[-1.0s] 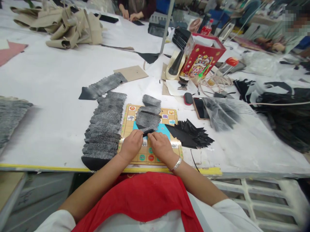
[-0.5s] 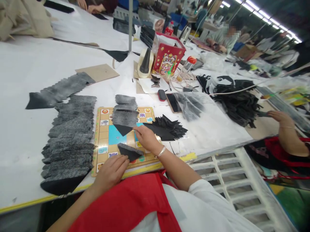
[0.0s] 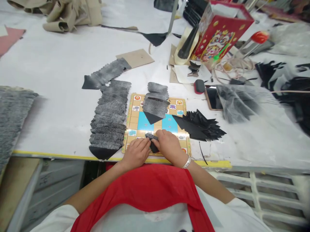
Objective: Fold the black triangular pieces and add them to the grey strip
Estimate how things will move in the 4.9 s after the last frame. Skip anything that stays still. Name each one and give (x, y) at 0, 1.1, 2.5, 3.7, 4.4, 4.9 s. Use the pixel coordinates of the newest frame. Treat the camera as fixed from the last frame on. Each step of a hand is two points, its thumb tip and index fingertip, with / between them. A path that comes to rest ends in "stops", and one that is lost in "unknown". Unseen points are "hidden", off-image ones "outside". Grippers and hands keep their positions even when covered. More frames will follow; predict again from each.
black triangular piece: (153, 143) (150, 144) (160, 147) (162, 149) (160, 148) (165, 150)
left hand: (149, 149)/(151, 142) (149, 147)/(148, 136) (159, 157)/(156, 140) (160, 163)/(163, 145) (157, 158)/(155, 139) (160, 162)/(160, 144)
right hand: (154, 140)/(157, 137) (154, 144)/(150, 139) (167, 152)/(162, 146) (174, 155)/(168, 147) (170, 155)/(165, 148) (169, 159)/(166, 150)

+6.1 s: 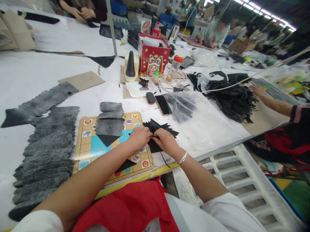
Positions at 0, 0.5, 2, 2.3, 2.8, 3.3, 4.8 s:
black triangular piece: (126, 166) (126, 166) (118, 164) (139, 138) (142, 136) hidden hidden
black triangular piece: (108, 140) (108, 140) (108, 140) (108, 140) (108, 144) (125, 126) (114, 166)
folded black triangular piece: (154, 145) (153, 149) (158, 139) hidden hidden hidden hidden
left hand: (151, 136)/(151, 138) (146, 140)/(147, 144) (114, 178)/(116, 173) (108, 164)/(111, 158) (104, 155)/(107, 156) (112, 151)/(111, 144) (106, 176)/(107, 166)
right hand: (154, 138)/(154, 137) (155, 141)/(154, 144) (124, 166)/(124, 158) (146, 141)/(145, 139) (109, 152)/(109, 151) (129, 126)/(128, 130) (109, 162)/(112, 161)

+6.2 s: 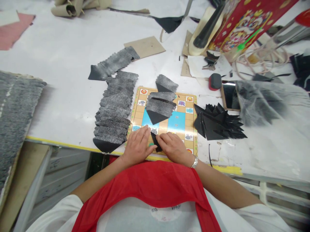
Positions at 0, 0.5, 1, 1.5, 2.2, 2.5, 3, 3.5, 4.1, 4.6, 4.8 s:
black triangular piece: (156, 142) (161, 142) (163, 144) (162, 143) (166, 145) (166, 144) (160, 143) (163, 143) (183, 132) (195, 130) (195, 130)
left hand: (157, 146)/(153, 129) (160, 148)/(160, 135) (165, 155)/(163, 138) (167, 160)/(167, 140) (168, 159)/(168, 140) (167, 160)/(167, 140) (160, 154)/(158, 133) (165, 161)/(163, 139) (161, 149)/(164, 137) (150, 134)/(153, 131) (152, 131)/(155, 130)
right hand: (158, 143)/(157, 138) (170, 147)/(164, 141) (173, 151)/(168, 144) (175, 152)/(170, 146) (182, 152)/(176, 143) (179, 153)/(173, 145) (176, 154)/(172, 146) (178, 147)/(173, 144) (193, 134)/(189, 132) (158, 127)/(158, 128) (158, 123)/(160, 122)

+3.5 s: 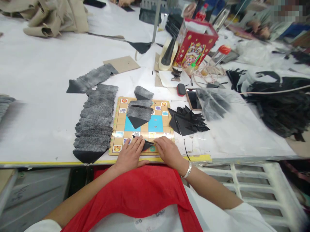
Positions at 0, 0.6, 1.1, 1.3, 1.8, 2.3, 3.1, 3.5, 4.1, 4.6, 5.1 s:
black triangular piece: (147, 144) (163, 132) (172, 129) stops
black triangular piece: (137, 122) (137, 122) (137, 122) (137, 122) (144, 117) (147, 145) (143, 148) (142, 148) (139, 149) stops
left hand: (149, 159)/(145, 140) (144, 148)/(145, 137) (132, 136)/(135, 133) (134, 133)/(137, 132) (141, 132)/(141, 126) (133, 143)/(137, 138) (138, 152)/(139, 146) (140, 152)/(139, 144) (136, 150)/(134, 145) (137, 152)/(135, 141) (137, 151)/(138, 139)
right hand: (158, 144)/(154, 142) (169, 131)/(166, 130) (140, 129)/(140, 130) (139, 126)/(141, 125) (150, 119)/(149, 125) (146, 155)/(149, 149) (142, 142)/(144, 142) (144, 144)/(141, 142) (139, 147)/(137, 144) stops

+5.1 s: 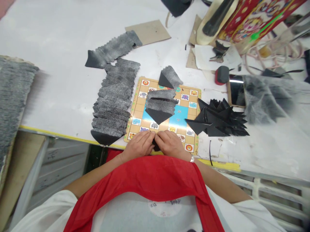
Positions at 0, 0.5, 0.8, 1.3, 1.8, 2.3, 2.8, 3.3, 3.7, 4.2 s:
black triangular piece: (155, 144) (161, 144) (162, 144) (155, 135) (162, 141) (163, 141) (164, 141) (163, 141) (161, 141) (165, 148)
left hand: (154, 146)/(156, 133) (159, 150)/(161, 135) (162, 156)/(161, 136) (166, 158)/(168, 140) (166, 160)/(169, 142) unknown
right hand: (156, 140)/(155, 138) (169, 147)/(164, 141) (173, 149)/(167, 143) (170, 150)/(167, 143) (178, 152)/(173, 146) (184, 150)/(177, 145) (180, 152)/(172, 146) (185, 151)/(176, 143) (174, 154)/(169, 146) (172, 154)/(167, 147)

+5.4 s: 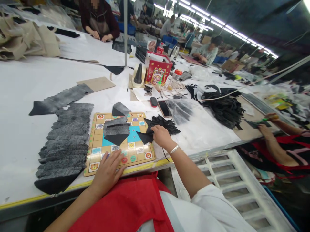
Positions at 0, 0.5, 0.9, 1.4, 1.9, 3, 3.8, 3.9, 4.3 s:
black triangular piece: (145, 137) (155, 137) (163, 137) stops
black triangular piece: (117, 139) (117, 139) (114, 139) (122, 131) (121, 138) (119, 150) (118, 153) stops
left hand: (123, 166)/(125, 156) (118, 158)/(119, 150) (113, 149)/(114, 145) (118, 145)/(116, 144) (123, 145)/(122, 141) (116, 159)/(117, 153) (115, 158)/(115, 151) (113, 156)/(113, 150) (116, 157)/(114, 148)
right hand: (154, 134)/(151, 131) (151, 127)/(148, 124) (118, 144)/(119, 145) (129, 129)/(129, 133) (125, 136)/(125, 139) (120, 147)/(123, 146) (120, 151)/(117, 148) stops

